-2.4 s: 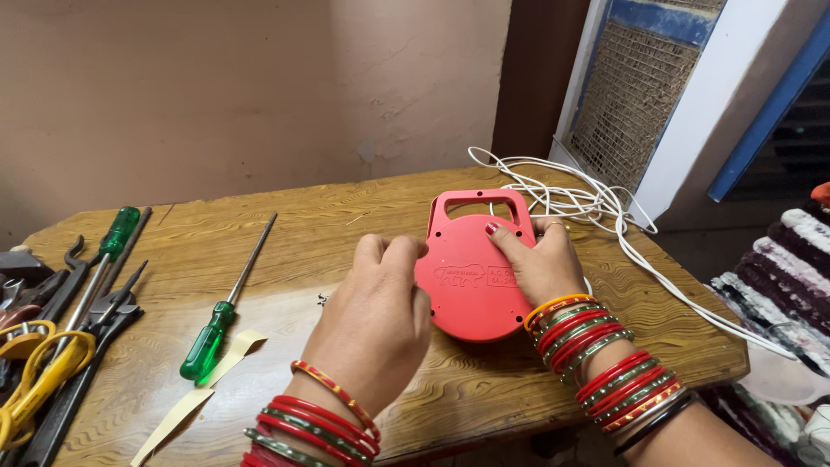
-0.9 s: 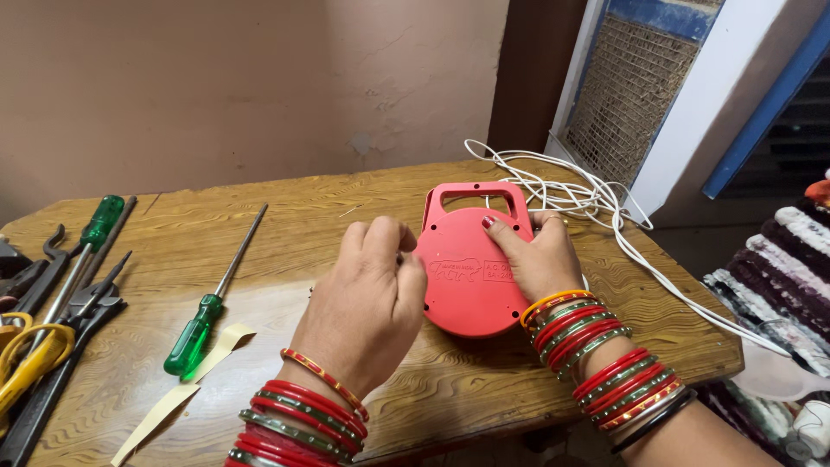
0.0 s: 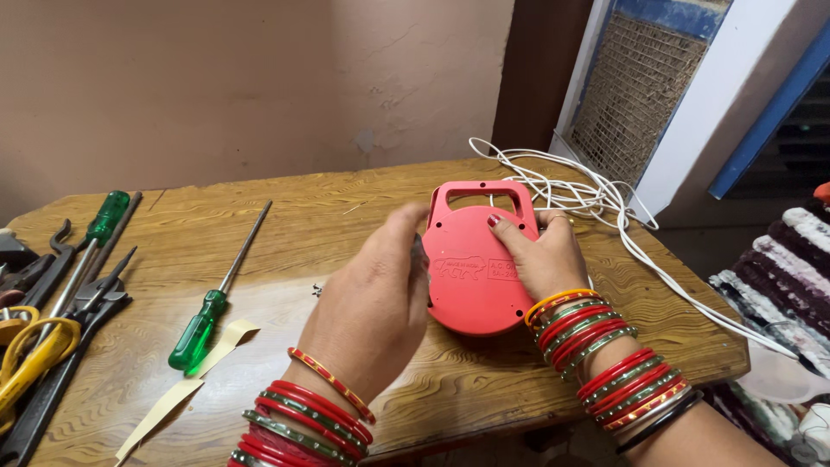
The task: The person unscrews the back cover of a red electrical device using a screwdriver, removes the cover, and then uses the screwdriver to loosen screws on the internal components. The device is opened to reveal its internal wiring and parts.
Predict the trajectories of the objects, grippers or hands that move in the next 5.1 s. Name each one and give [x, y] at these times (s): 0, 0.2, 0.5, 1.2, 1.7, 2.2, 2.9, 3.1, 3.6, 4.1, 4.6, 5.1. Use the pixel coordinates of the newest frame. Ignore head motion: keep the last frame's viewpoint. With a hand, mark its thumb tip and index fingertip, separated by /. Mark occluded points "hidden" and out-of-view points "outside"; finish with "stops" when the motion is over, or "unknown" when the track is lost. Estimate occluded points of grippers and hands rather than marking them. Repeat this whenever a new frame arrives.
small clear blue tester screwdriver: [420, 257] [404, 256] [413, 260] [413, 250] [400, 257] [407, 257] [415, 261] [414, 259] [412, 255] [421, 263] [431, 270] [408, 262]
left hand: [425, 261]/[422, 212] [431, 253]/[398, 240] [435, 249]/[414, 220] [417, 246]/[405, 244] [433, 250]/[395, 259] [440, 252]/[413, 231] [437, 251]/[418, 252] [425, 250]/[415, 251] [443, 254]/[410, 250] [442, 273]/[431, 246] [446, 275]/[444, 249] [455, 263]/[411, 253]

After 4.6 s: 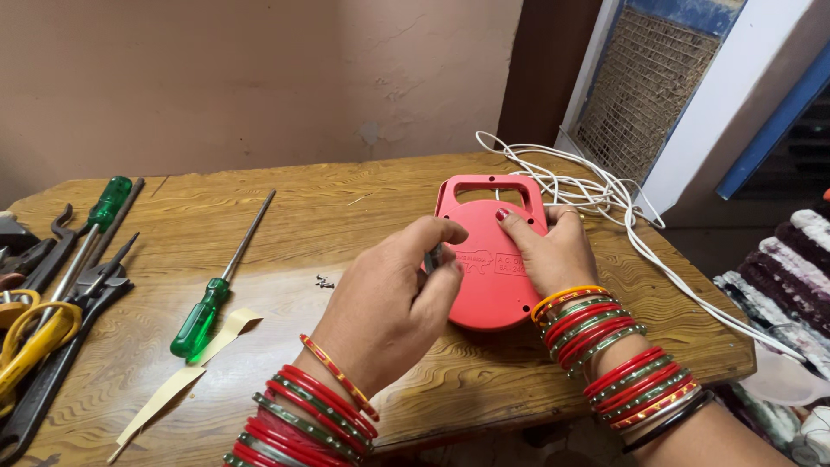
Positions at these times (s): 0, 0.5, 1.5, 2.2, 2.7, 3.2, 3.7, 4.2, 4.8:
red extension reel body: [490, 266] [489, 265] [487, 266] [485, 271] [475, 285] [478, 289] [475, 285] [471, 297] [464, 293]
red plastic back cover: [489, 258] [488, 257] [486, 258] [483, 262] [474, 273] [478, 275] [475, 271] [471, 282] [461, 278]
small clear blue tester screwdriver: [437, 259] [410, 255] [409, 245] [314, 358] [310, 335] [306, 302] stops
left hand: [450, 267]/[448, 241] [460, 254]/[415, 245] [443, 243]/[400, 250] [316, 289]/[287, 299] [353, 263]/[319, 264] [427, 259]/[417, 264] [425, 250]/[414, 250] [408, 281]/[406, 259] [421, 356]/[400, 249]
right hand: [504, 213]/[533, 214] [504, 214]/[533, 214] [503, 215]/[532, 215] [507, 221]/[537, 224] [497, 235]/[511, 252] [507, 231]/[511, 250] [514, 234]/[513, 247] [490, 248]/[518, 233] [434, 332]/[461, 220]

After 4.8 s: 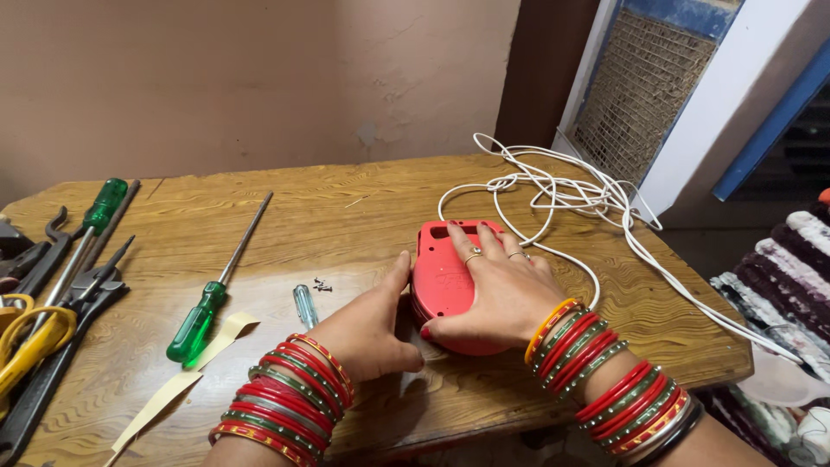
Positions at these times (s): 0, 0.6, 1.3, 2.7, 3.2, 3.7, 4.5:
red extension reel body: [462, 296] [469, 293] [457, 237] [373, 235] [460, 238] [448, 285] [448, 288]
red plastic back cover: [459, 282] [467, 277] [457, 234] [364, 241] [460, 231] [448, 267] [448, 272]
left hand: [419, 360]/[398, 252] [400, 292]/[383, 275] [364, 231]/[399, 242] [358, 241]/[390, 236] [356, 235]/[396, 254] [405, 264]/[394, 291] [335, 263]/[354, 265]
right hand: [432, 336]/[459, 222] [501, 234]/[536, 234] [476, 196]/[505, 184] [384, 272]/[405, 201] [505, 198]/[497, 201] [478, 235]/[470, 250] [482, 239]/[509, 242]

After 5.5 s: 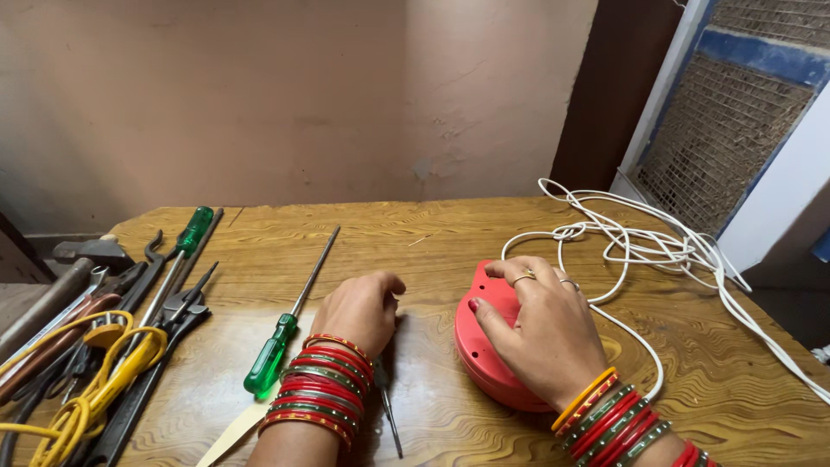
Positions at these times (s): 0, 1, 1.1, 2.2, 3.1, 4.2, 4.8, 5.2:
bunch of small screws: [390, 329] [390, 329] [390, 329] [366, 303] [370, 298] hidden [363, 309] [387, 297]
left hand: [391, 300]/[397, 289] [337, 349]/[343, 339] [338, 336]/[345, 324] [357, 298]/[366, 286] [372, 299]/[371, 288] [357, 281]/[360, 281] [349, 313]/[370, 303] [361, 305]/[364, 282]
right hand: [483, 306]/[496, 273] [442, 338]/[450, 300] [451, 330]/[459, 294] [489, 321]/[495, 283] [497, 315]/[500, 278] [550, 290]/[562, 267] stops

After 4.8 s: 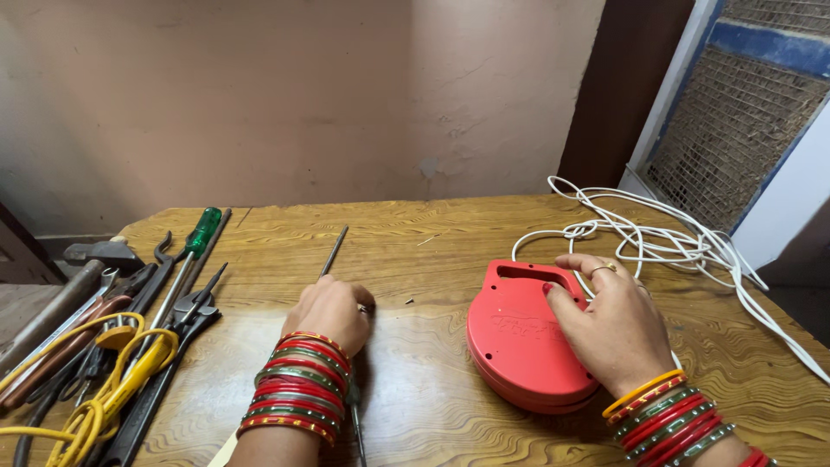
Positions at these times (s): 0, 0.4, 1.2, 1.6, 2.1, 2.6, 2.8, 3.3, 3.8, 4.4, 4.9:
red plastic back cover: [533, 331] [533, 331] [533, 331] [533, 331] [565, 320] [589, 328] [599, 329] [595, 296] [590, 269] [519, 236] [463, 247]
bunch of small screws: [367, 309] [394, 300] stops
left hand: [353, 312]/[374, 302] [365, 304]/[368, 281] [346, 308]/[354, 301] [365, 298]/[367, 296] [574, 360]/[506, 250] [593, 403]/[530, 279] [591, 396]/[530, 277] [572, 359]/[510, 260] [554, 317]/[491, 229] [371, 225]/[451, 202] [366, 222]/[423, 223]
right hand: [553, 289]/[565, 262] [554, 291]/[564, 264] [553, 292]/[566, 267] [554, 291]/[566, 265] [617, 258]/[594, 277] [634, 268]/[599, 283] [639, 271]/[602, 282] [634, 271]/[595, 283] [611, 262]/[592, 263] [577, 252]/[556, 240] [513, 253]/[524, 228]

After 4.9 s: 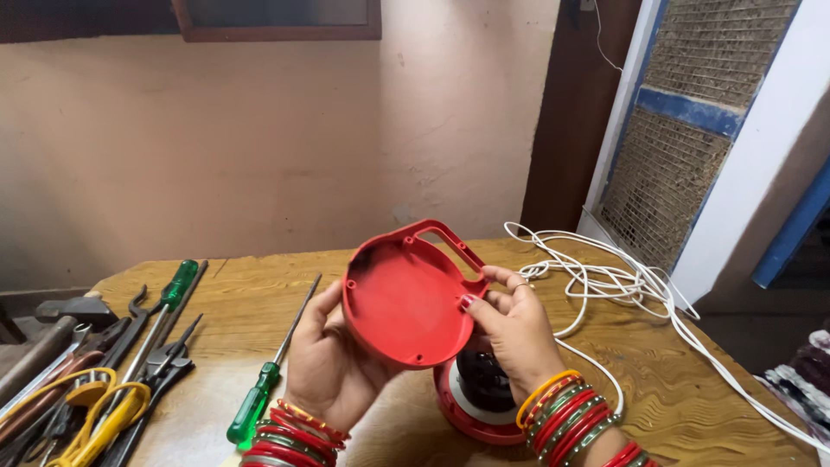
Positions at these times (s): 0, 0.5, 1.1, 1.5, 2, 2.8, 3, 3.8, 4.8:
red plastic back cover: [410, 297] [391, 260] [409, 291] stops
black plastic spool ring: [486, 376] [486, 376] [486, 376] [486, 376] [486, 376] [508, 371] [509, 370] [502, 324] [484, 322]
left hand: [334, 274]/[387, 273] [344, 269]/[343, 260] [364, 286]/[360, 291] [357, 293]/[347, 294] [454, 335]/[440, 329] [518, 413]/[495, 326] [518, 408]/[500, 324] [511, 362]/[474, 260] [458, 330]/[454, 309]
right hand: [469, 298]/[480, 274] [501, 285]/[511, 263] [501, 299]/[506, 293] [501, 302]/[498, 306] [516, 314]/[507, 313] [541, 361]/[528, 325] [538, 362]/[526, 326] [542, 299]/[522, 287] [514, 332]/[507, 294]

